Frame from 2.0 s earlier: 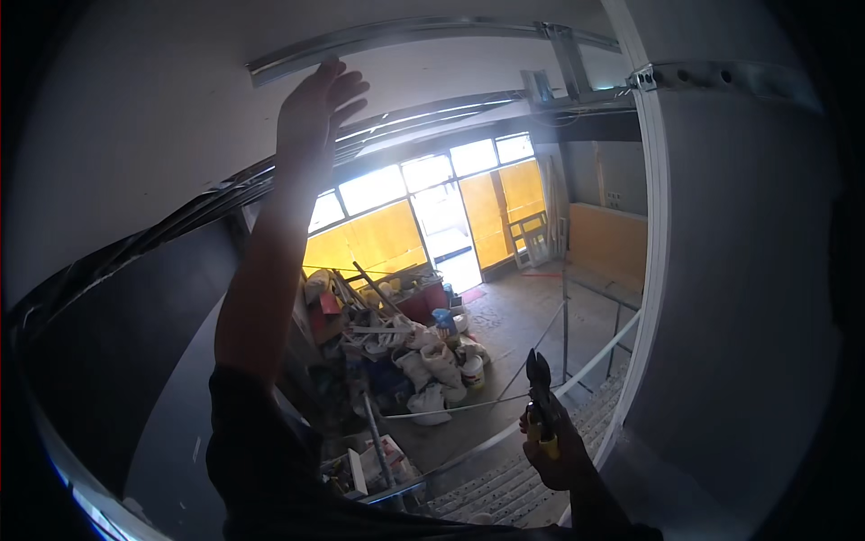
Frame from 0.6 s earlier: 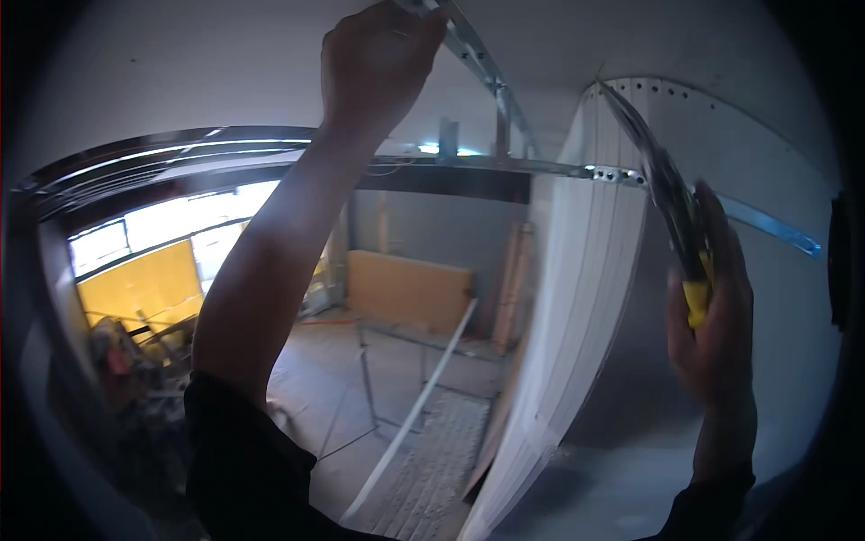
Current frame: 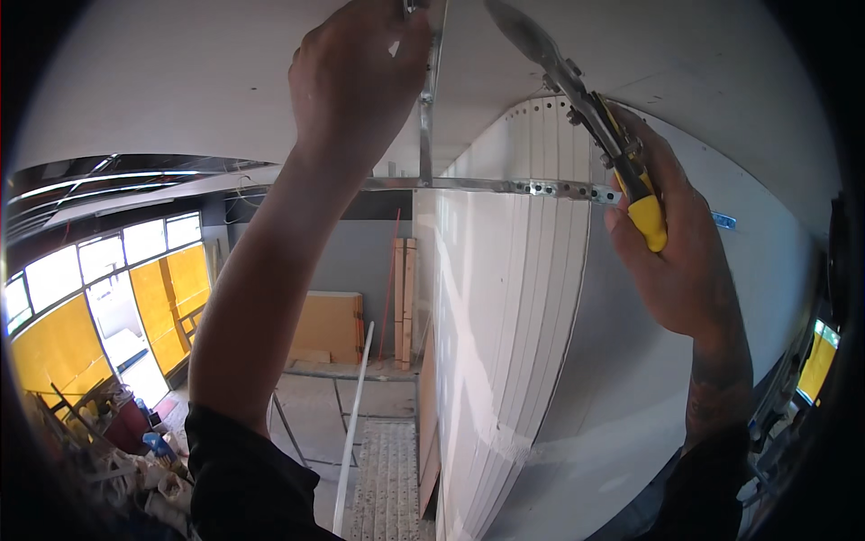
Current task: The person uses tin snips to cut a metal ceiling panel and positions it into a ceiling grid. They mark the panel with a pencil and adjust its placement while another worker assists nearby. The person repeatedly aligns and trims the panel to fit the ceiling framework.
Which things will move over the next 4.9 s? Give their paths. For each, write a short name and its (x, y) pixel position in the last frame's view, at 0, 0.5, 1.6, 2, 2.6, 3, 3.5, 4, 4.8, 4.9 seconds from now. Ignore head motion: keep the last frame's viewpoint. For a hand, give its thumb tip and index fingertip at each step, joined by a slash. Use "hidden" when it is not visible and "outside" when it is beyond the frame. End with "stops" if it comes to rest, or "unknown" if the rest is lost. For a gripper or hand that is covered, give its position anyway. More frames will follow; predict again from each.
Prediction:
yellow-handled tin snips: (603, 133) (637, 141) (600, 92) (638, 61) (644, 38) (658, 32) (656, 27) stops
galvanized metal framing channel: (432, 61) (410, 52) (421, 68) outside outside outside outside outside outside outside
left hand: (417, 22)/(396, 34) (409, 19)/(355, 39) (404, 12)/(378, 28) (408, 15)/(400, 18) (403, 24)/(409, 24) (412, 34)/(418, 35) (408, 27)/(417, 30) (411, 26)/(413, 32) (408, 19)/(413, 30) (417, 21)/(422, 32)
right hand: (621, 205)/(627, 114) (651, 204)/(662, 123) (629, 152)/(624, 75) (673, 141)/(659, 47) (669, 137)/(664, 30) (664, 132)/(675, 28) (671, 134)/(669, 14) (661, 138)/(661, 18) (669, 140)/(663, 12) (667, 141)/(664, 17)

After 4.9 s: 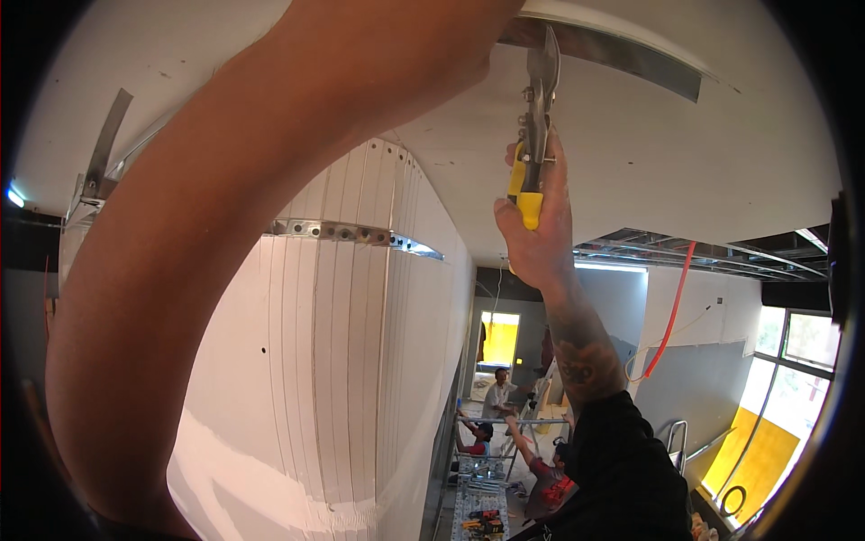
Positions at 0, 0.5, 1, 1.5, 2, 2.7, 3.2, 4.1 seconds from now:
yellow-handled tin snips: (535, 133) (536, 133) (536, 131) (539, 134) (538, 130) (535, 135) (526, 131) (545, 313)
galvanized metal framing channel: (588, 42) (587, 42) (589, 41) (584, 42) (592, 42) (594, 42) (607, 43) (496, 26)
left hand: (460, 16)/(439, 22) (458, 15)/(436, 21) (454, 12)/(440, 19) (458, 23)/(440, 31) (467, 15)/(456, 16) (458, 21)/(452, 28) (475, 4)/(460, 13) (488, 19)/outside
right hand: (503, 206)/(542, 131) (501, 206)/(545, 130) (501, 204)/(542, 127) (502, 205)/(541, 131) (501, 210)/(534, 136) (503, 196)/(538, 136) (501, 189)/(536, 129) (542, 378)/(547, 291)

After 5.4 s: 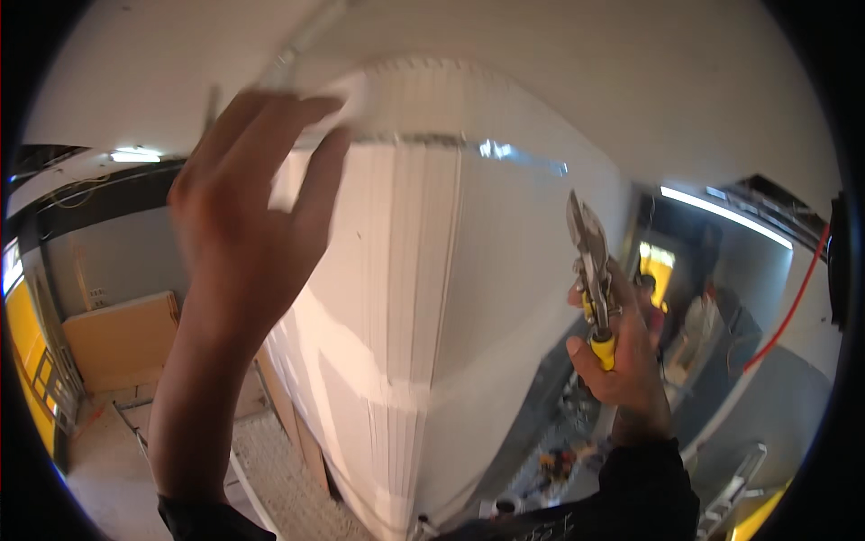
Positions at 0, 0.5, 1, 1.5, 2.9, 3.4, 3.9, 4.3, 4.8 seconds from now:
yellow-handled tin snips: (595, 284) (550, 475) (566, 480) outside outside outside (591, 535) (569, 517) (587, 515)
left hand: (325, 134)/(326, 106) (409, 447)/(408, 434) (453, 440)/(452, 429) (464, 484)/(478, 474) (472, 505)/(481, 495) (464, 501)/(475, 490) (434, 489)/(438, 474) (473, 468)/(475, 453) (556, 459)/(562, 451)
right hand: (581, 339)/(599, 248) (557, 497)/(558, 466) (574, 506)/(578, 484) outside outside outside outside (568, 536)/(570, 539) (582, 530)/(582, 535)

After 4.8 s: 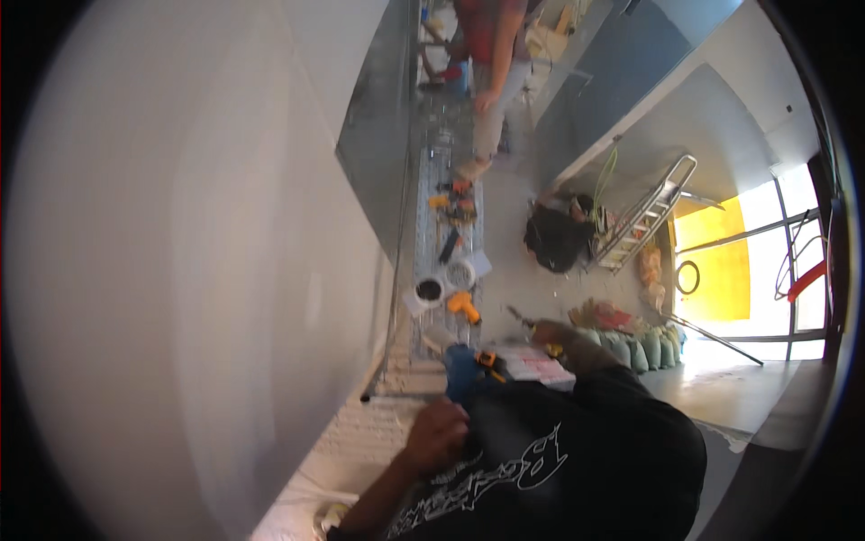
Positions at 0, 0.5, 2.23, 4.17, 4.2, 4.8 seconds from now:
yellow-handled tin snips: (532, 329) (527, 345) (447, 328) stops
yellow pencil: hidden hidden (440, 237) hidden hidden (517, 407)
left hand: (460, 431)/(464, 429) (363, 461)/(341, 455) unknown
right hand: (534, 340)/(536, 340) (537, 362)/(536, 353) (440, 249)/(442, 252) (521, 353)/(522, 357) (526, 349)/(528, 352) (479, 389)/(496, 377)

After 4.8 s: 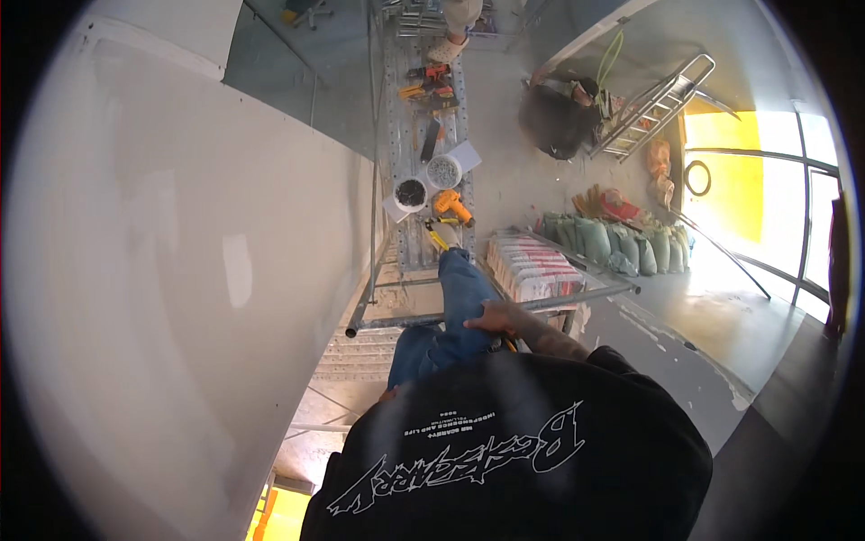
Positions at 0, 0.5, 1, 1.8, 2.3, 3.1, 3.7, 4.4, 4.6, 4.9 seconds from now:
yellow pencil: (511, 344) (521, 339) (518, 325) (510, 295) (537, 261) (484, 358) (482, 342) (392, 491) (411, 508) (395, 537)
left hand: (407, 378)/(397, 371) (431, 381)/(420, 371) (211, 316)/(187, 298) (246, 255)/(241, 239) (260, 273)/(251, 252) (383, 414)/(398, 405) (399, 420)/(410, 403) (453, 411)/(454, 395) (460, 409)/(463, 395) (437, 425)/(439, 412)
right hand: (466, 326)/(487, 305) (468, 297)/(486, 300) (496, 282)/(507, 290) (514, 303)/(526, 307) (530, 282)/(528, 283) (465, 367)/(466, 358) (460, 350)/(459, 342) (394, 499)/(416, 486) (410, 519)/(425, 498) outside/(403, 520)

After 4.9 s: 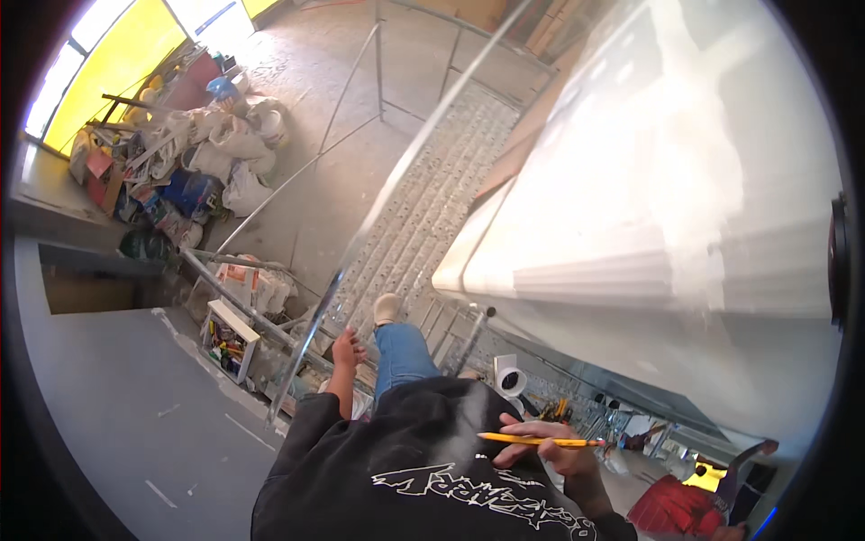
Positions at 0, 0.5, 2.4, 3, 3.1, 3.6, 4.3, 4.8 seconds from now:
yellow pencil: (541, 441) (661, 291) (669, 251) (674, 226) (678, 231) (664, 209) (473, 97) (469, 119)
left hand: (347, 327)/(355, 332) (320, 284)/(329, 289) (346, 288)/(346, 296) (379, 257)/(377, 267) (385, 255)/(382, 265) (375, 220)/(374, 229) (321, 310)/(325, 318) (307, 262)/(312, 272)
right hand: (550, 447)/(506, 426) (644, 264)/(660, 233) (658, 243)/(675, 220) (652, 214)/(668, 197) (659, 223)/(672, 202) (640, 190)/(654, 173) (463, 105)/(448, 87) (458, 120)/(447, 104)

